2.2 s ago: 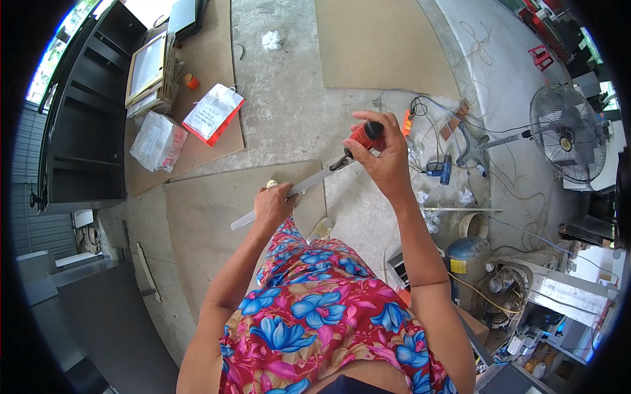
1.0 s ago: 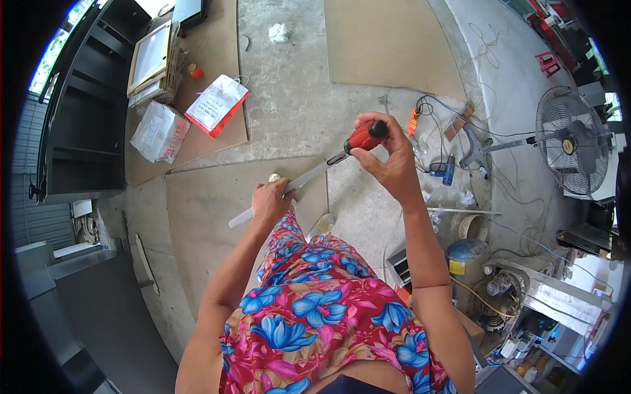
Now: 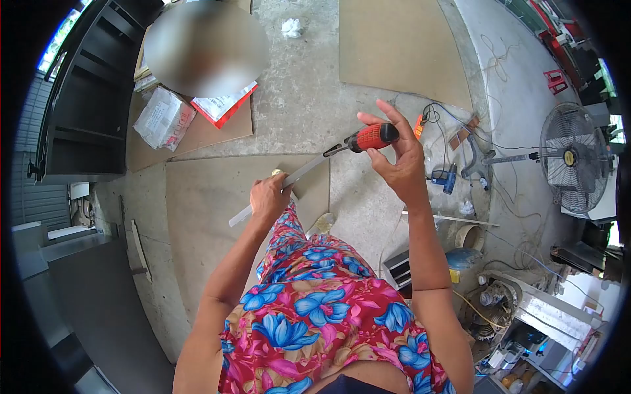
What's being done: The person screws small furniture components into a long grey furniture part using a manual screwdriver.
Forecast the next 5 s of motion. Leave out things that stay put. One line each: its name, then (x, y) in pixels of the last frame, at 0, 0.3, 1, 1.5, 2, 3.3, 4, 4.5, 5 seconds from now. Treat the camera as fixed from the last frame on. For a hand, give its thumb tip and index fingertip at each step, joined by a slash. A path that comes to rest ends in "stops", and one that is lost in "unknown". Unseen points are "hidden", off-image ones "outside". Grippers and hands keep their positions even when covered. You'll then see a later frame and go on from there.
red and black screwdriver: (367, 139) (371, 138) (372, 125) (388, 114) (379, 117) (367, 109) (326, 98) (321, 98) (334, 110)
long grey furniture panel: (297, 176) (297, 170) (306, 171) (300, 163) (299, 162) (301, 169) (314, 178) (313, 183) (305, 183)
left hand: (292, 186)/(287, 179) (290, 183)/(285, 175) (291, 188)/(285, 180) (284, 181)/(280, 172) (284, 179)/(280, 171) (286, 185)/(281, 175) (290, 197)/(285, 193) (288, 200)/(284, 198) (283, 201)/(277, 196)
right hand: (368, 151)/(379, 107) (361, 143)/(381, 111) (366, 134)/(381, 94) (383, 117)/(402, 86) (375, 121)/(390, 90) (356, 108)/(369, 89) (317, 100)/(320, 71) (308, 94)/(312, 83) (322, 104)/(335, 98)

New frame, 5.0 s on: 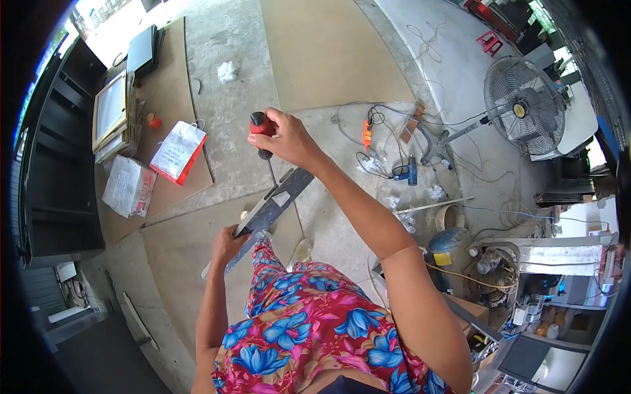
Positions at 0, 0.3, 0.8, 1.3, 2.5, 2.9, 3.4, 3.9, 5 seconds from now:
red and black screwdriver: (263, 141) (283, 139) (295, 139) (268, 147) (129, 217) (129, 303) (172, 336) (177, 365) outside
long grey furniture panel: (264, 215) (265, 214) (260, 214) (249, 224) (188, 266) (206, 313) (248, 324) (249, 340) (286, 368)
left hand: (249, 236)/(243, 234) (252, 233)/(246, 229) (253, 227)/(248, 221) (247, 236)/(241, 233) (193, 276)/(190, 277) (214, 317)/(214, 320) (256, 323)/(253, 328) (258, 339)/(256, 345) (300, 364)/(298, 367)
right hand: (251, 139)/(262, 130) (275, 135)/(283, 126) (286, 139)/(292, 109) (267, 144)/(263, 127) (129, 219)/(115, 211) (132, 307)/(121, 304) (174, 336)/(164, 340) (182, 369)/(163, 371) outside

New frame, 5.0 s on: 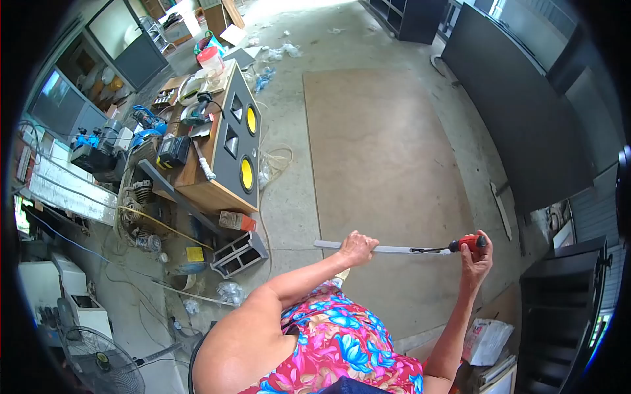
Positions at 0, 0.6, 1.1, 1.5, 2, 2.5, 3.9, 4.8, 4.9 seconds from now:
red and black screwdriver: (463, 244) (467, 234) (481, 250) (479, 250) (479, 252) (466, 254) (481, 241) (512, 213) (510, 207)
long grey furniture panel: (385, 249) (388, 242) (399, 249) (398, 251) (396, 250) (391, 253) (413, 244) (465, 227) (463, 222)
left hand: (369, 252)/(372, 247) (376, 246)/(378, 239) (388, 252)/(392, 244) (391, 254)/(393, 246) (387, 253)/(389, 243) (382, 255)/(383, 248) (408, 247)/(407, 242) (459, 229)/(459, 227) (457, 224)/(457, 222)
right hand: (463, 245)/(479, 230) (462, 233)/(478, 216) (477, 246)/(492, 232) (474, 246)/(485, 239) (477, 252)/(487, 239) (461, 254)/(471, 244) (476, 246)/(481, 236) (510, 216)/(511, 208) (508, 211)/(509, 203)

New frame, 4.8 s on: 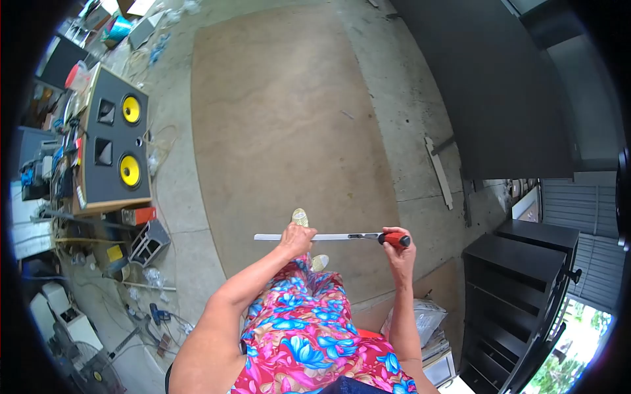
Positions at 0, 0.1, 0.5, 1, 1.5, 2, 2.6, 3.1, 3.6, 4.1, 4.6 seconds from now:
red and black screwdriver: (389, 238) (391, 227) (393, 207) (396, 194) (397, 183) (392, 183) (394, 188) stops
long grey furniture panel: (320, 237) (322, 227) (340, 205) (355, 194) (360, 185) stops
left hand: (309, 241)/(311, 238) (311, 231)/(313, 227) (331, 205)/(331, 203) (351, 197)/(352, 193) (353, 186)/(354, 183) (355, 187)/(356, 183) stops
right hand: (385, 243)/(390, 230) (385, 233)/(390, 219) (389, 209)/(394, 200) (393, 196)/(396, 190) (395, 184)/(397, 179) (388, 184)/(391, 181) (392, 187)/(399, 181) (394, 188)/(398, 183) (398, 185)/(403, 186) stops

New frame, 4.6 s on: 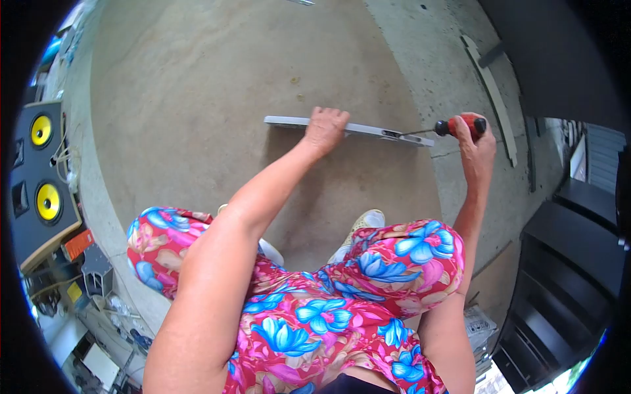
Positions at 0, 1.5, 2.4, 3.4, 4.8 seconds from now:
red and black screwdriver: (451, 127) (450, 121) (455, 132) (428, 128) (430, 129)
long grey furniture panel: (351, 128) (324, 127) (326, 121) (337, 126) (337, 126)
left hand: (344, 131)/(343, 122) (327, 120)/(323, 119) (323, 128)/(321, 115) (330, 128)/(334, 125) (331, 128)/(334, 125)
right hand: (458, 118)/(463, 120) (471, 127)/(472, 121) (480, 132)/(478, 125) (432, 128)/(441, 116) (435, 129)/(444, 118)

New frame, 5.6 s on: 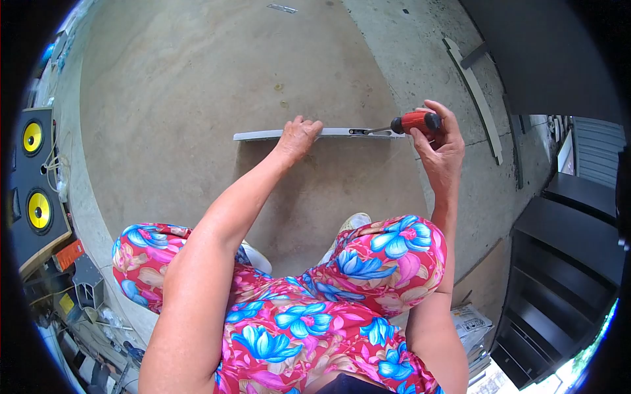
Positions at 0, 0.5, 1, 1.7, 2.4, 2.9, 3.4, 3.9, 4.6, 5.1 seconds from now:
red and black screwdriver: (406, 124) (410, 125) (412, 128) (412, 125) (412, 123) (412, 122) (411, 124) (414, 122) (416, 124) (332, 52)
long grey furniture panel: (319, 132) (320, 132) (320, 132) (320, 132) (319, 132) (320, 132) (320, 132) (320, 132) (319, 133) (263, 107)
left hand: (311, 137)/(315, 129) (311, 135)/(315, 129) (312, 137)/(316, 129) (312, 137)/(316, 128) (312, 135)/(315, 129) (312, 133)/(316, 130) (312, 133)/(316, 130) (312, 137)/(315, 129) (316, 139)/(315, 132) (260, 112)/(258, 105)
right hand: (413, 129)/(424, 109) (416, 121)/(426, 111) (416, 118)/(430, 108) (414, 112)/(435, 109) (420, 111)/(435, 105) (416, 107)/(433, 99) (417, 122)/(427, 103) (419, 119)/(432, 100) (424, 112)/(439, 109) (331, 43)/(348, 40)

